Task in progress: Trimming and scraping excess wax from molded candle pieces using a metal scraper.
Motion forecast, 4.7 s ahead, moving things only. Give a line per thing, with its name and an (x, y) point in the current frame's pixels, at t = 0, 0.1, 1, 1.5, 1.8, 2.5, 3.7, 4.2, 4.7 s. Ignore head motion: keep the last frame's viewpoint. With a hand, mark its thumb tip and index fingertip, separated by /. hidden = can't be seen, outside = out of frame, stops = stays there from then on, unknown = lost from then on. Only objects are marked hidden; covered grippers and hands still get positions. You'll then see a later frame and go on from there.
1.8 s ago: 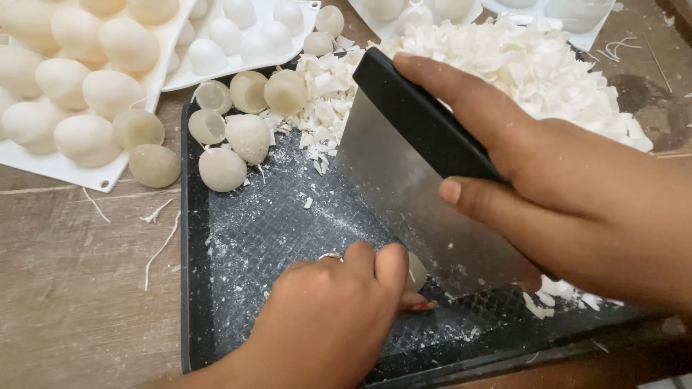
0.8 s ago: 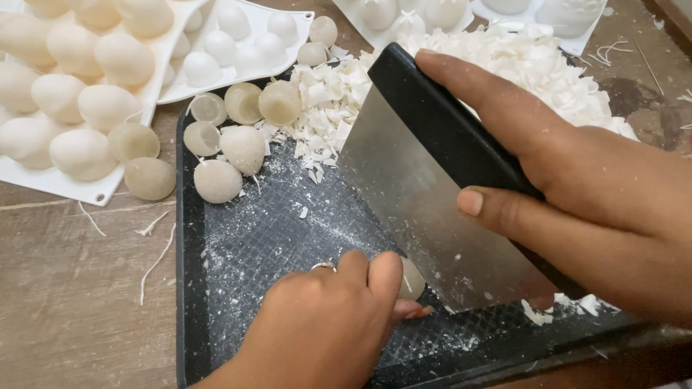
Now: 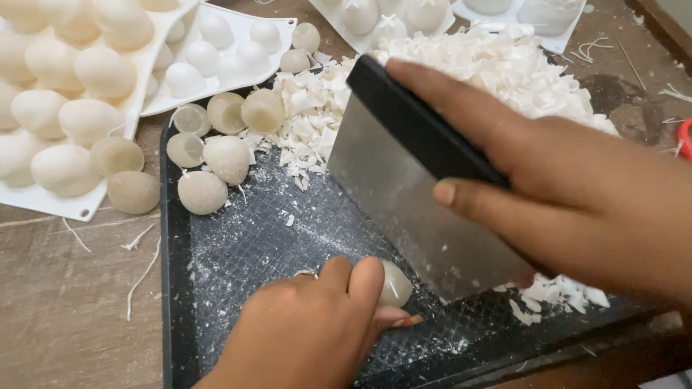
metal scraper with black handle: (422, 182) (499, 106) (526, 276) (431, 286) (398, 289) (535, 135) (636, 156) (572, 193) (478, 167)
rounded translucent wax candle piece: (394, 284) (391, 286) (381, 388) (302, 330) (309, 330) (346, 307) (356, 274) (427, 264) (433, 266)
left hand: (399, 323)/(350, 299) (400, 327)/(348, 298) (381, 388)/(348, 353) (287, 310)/(287, 302) (299, 328)/(302, 325) (358, 325)/(330, 291) (371, 305)/(330, 247) (427, 299)/(392, 251) (434, 298)/(392, 269)
right hand: (458, 193)/(449, 99) (517, 122)/(543, 98) (594, 283)/(478, 189) (533, 359)/(472, 314) (484, 328)/(457, 282) (570, 176)/(567, 143) (677, 191)/outside (605, 229)/(647, 51) (493, 220)/(494, 67)

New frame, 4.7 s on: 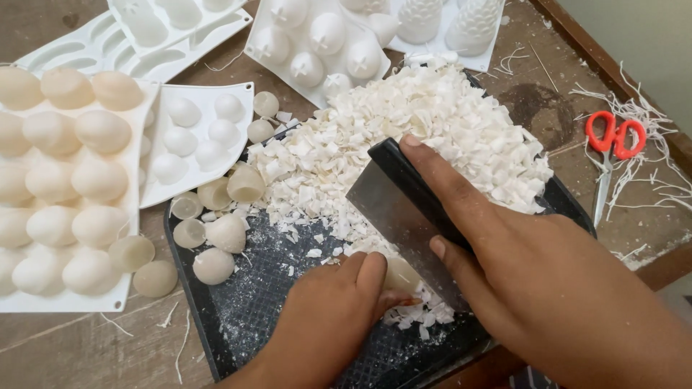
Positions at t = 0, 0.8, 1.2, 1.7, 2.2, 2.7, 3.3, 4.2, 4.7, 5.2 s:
metal scraper with black handle: (416, 219) (406, 209) (426, 211) (423, 213) (406, 199) (371, 183) (420, 195) (379, 187) (416, 192) (437, 198)
left hand: (405, 300)/(371, 285) (390, 295)/(379, 282) (397, 293)/(380, 283) (395, 291)/(380, 281) (387, 289)/(382, 273) (383, 287)/(382, 275) (392, 290)/(381, 279) stops
right hand: (432, 256)/(417, 142) (414, 235)/(404, 138) (437, 238)/(427, 131) (439, 246)/(439, 136) (418, 239)/(409, 133) (404, 236)/(372, 130) (430, 223)/(434, 114) (402, 217)/(374, 118) (434, 219)/(435, 104) (459, 216)/(464, 114)

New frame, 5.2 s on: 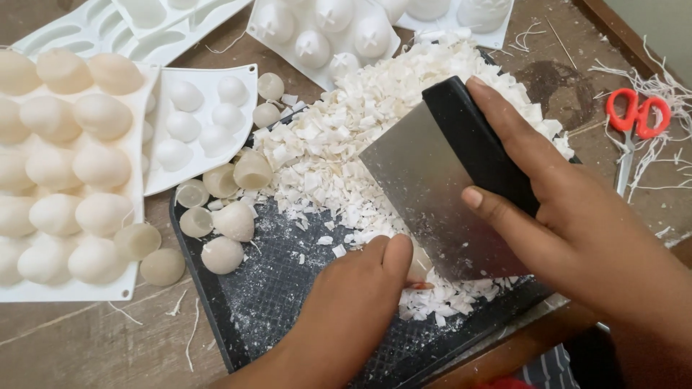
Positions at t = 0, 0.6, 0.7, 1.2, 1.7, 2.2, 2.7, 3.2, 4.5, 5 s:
metal scraper with black handle: (450, 182) (445, 194) (448, 195) (464, 205) (464, 215) (467, 216) (444, 204) (414, 188) (429, 188) (408, 186)
left hand: (402, 278)/(392, 268) (402, 278)/(391, 269) (404, 279)/(392, 269) (406, 280)/(394, 270) (409, 282)/(393, 272) (407, 282)/(394, 274) (399, 282)/(398, 268) (415, 285)/(402, 269) stops
right hand: (473, 200)/(478, 92) (467, 215)/(481, 108) (463, 218)/(478, 109) (489, 223)/(505, 116) (490, 238)/(504, 130) (496, 239)/(513, 130) (467, 236)/(476, 128) (449, 219)/(447, 119) (454, 214)/(449, 107) (420, 212)/(405, 116)

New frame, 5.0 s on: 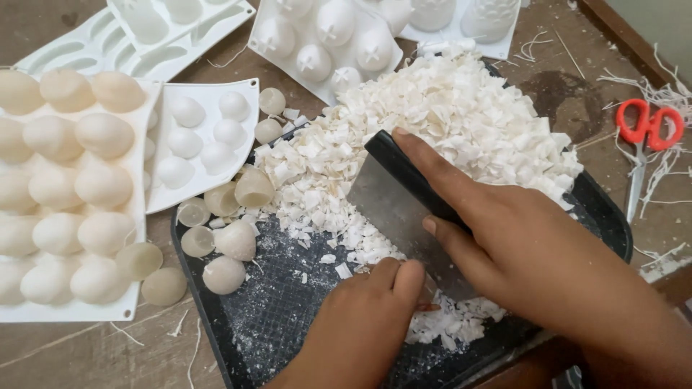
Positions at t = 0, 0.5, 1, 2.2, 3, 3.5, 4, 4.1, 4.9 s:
metal scraper with black handle: (411, 207) (464, 218) (457, 212) (417, 204) (442, 212) (446, 222) (483, 206) (473, 212) (450, 210)
rounded translucent wax candle piece: (428, 289) (429, 288) (430, 290) hidden (427, 294) (429, 304) (432, 303) (433, 301) (431, 288)
left hand: (418, 306)/(403, 292) (419, 304)/(401, 293) (419, 301)/(400, 290) (421, 302)/(411, 285) (411, 310)/(402, 294) (416, 321)/(406, 304) (419, 319)/(408, 309) (418, 316)/(409, 307) (416, 314)/(415, 298)
right hand: (424, 235)/(407, 136) (485, 239)/(497, 122) (471, 236)/(501, 132) (441, 236)/(438, 137) (459, 256)/(464, 164) (473, 285)/(472, 248) (520, 269)/(518, 256) (510, 272)/(507, 257) (483, 269)/(480, 266)

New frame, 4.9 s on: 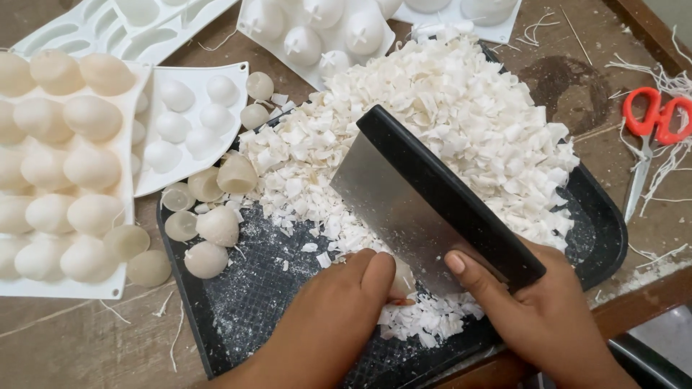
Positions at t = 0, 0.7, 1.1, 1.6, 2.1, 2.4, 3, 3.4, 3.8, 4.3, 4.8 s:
metal scraper with black handle: (428, 202) (458, 193) (458, 199) (449, 194) (427, 195) (478, 172) (479, 183) (451, 202) (437, 208) (453, 198) (448, 202)
left hand: (385, 304)/(384, 289) (388, 304)/(380, 294) (388, 300)/(381, 290) (387, 295)/(380, 285) (396, 294)/(379, 282) (406, 290)/(379, 277) (402, 314)/(378, 291) (398, 304)/(375, 291) (392, 296)/(379, 285) (400, 299)/(378, 288) (398, 296)/(377, 286)
right hand: (456, 263)/(456, 260) (478, 259)/(480, 260) (483, 254)/(480, 243) (467, 251)/(469, 231) (444, 264)/(448, 249) (479, 248)/(488, 236) (492, 251)/(501, 233) (471, 269)/(475, 254) (461, 269)/(463, 254) (466, 269)/(468, 251) (470, 267)/(473, 253)

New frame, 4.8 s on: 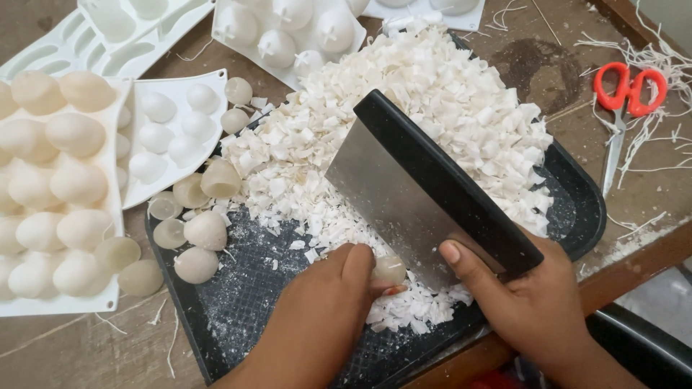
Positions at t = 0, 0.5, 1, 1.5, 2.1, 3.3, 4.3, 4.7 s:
metal scraper with black handle: (427, 192) (410, 199) (423, 194) (400, 207) (432, 184) (428, 187) (397, 188) (423, 203)
right hand: (451, 254)/(454, 240) (433, 258)/(439, 248) (448, 257)/(452, 245) (433, 260)/(437, 237) (457, 248)/(462, 229) (446, 251)/(450, 232) (417, 256)/(426, 239) (445, 269)/(448, 254)

